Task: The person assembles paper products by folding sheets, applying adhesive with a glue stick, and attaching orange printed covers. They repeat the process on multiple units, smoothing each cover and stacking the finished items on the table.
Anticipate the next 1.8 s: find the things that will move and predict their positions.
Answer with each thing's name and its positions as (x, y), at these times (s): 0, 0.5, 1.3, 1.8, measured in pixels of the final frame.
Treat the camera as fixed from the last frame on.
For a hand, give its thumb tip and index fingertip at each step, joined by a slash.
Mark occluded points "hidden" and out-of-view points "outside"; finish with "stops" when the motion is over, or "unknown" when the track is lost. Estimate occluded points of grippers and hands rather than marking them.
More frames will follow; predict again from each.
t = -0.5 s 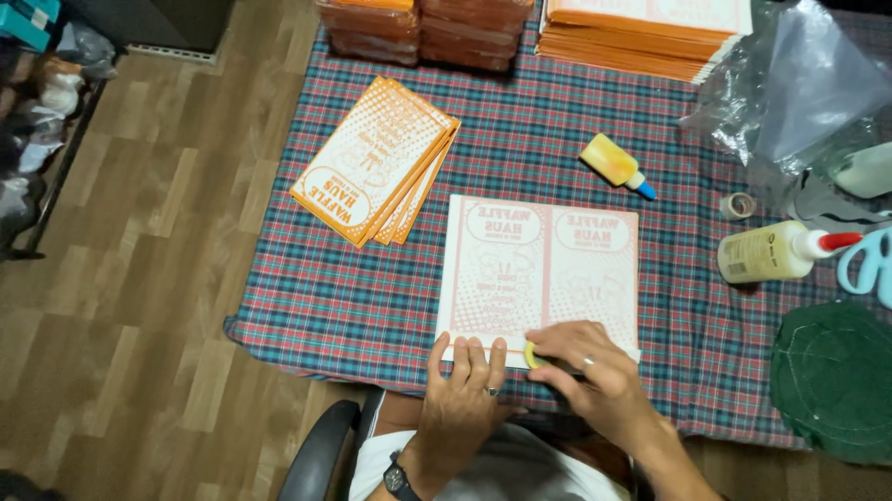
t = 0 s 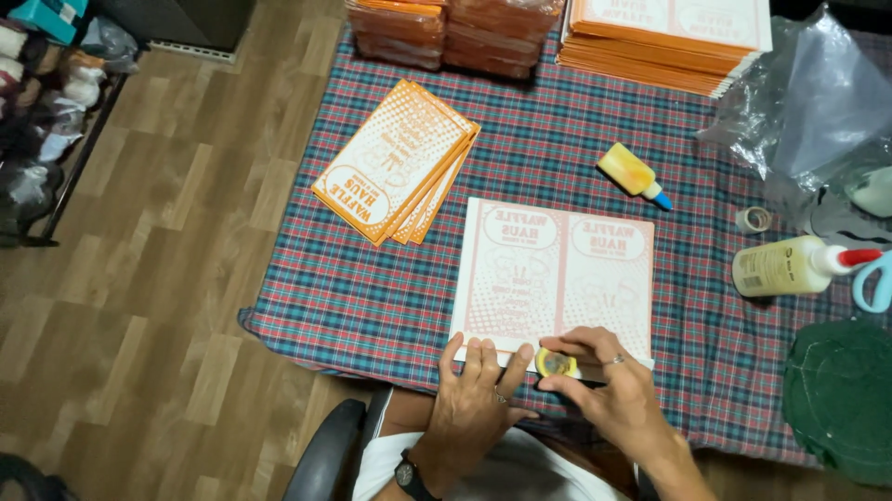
small round yellow creasing tool: (555, 365) (504, 339) (488, 348) (413, 308)
left hand: (544, 411)/(523, 346) (544, 409)/(524, 342) (479, 361)/(480, 340) (412, 344)/(428, 310)
right hand: (537, 386)/(556, 336) (533, 379)/(540, 350) (544, 369)/(540, 361) (543, 372)/(541, 362)

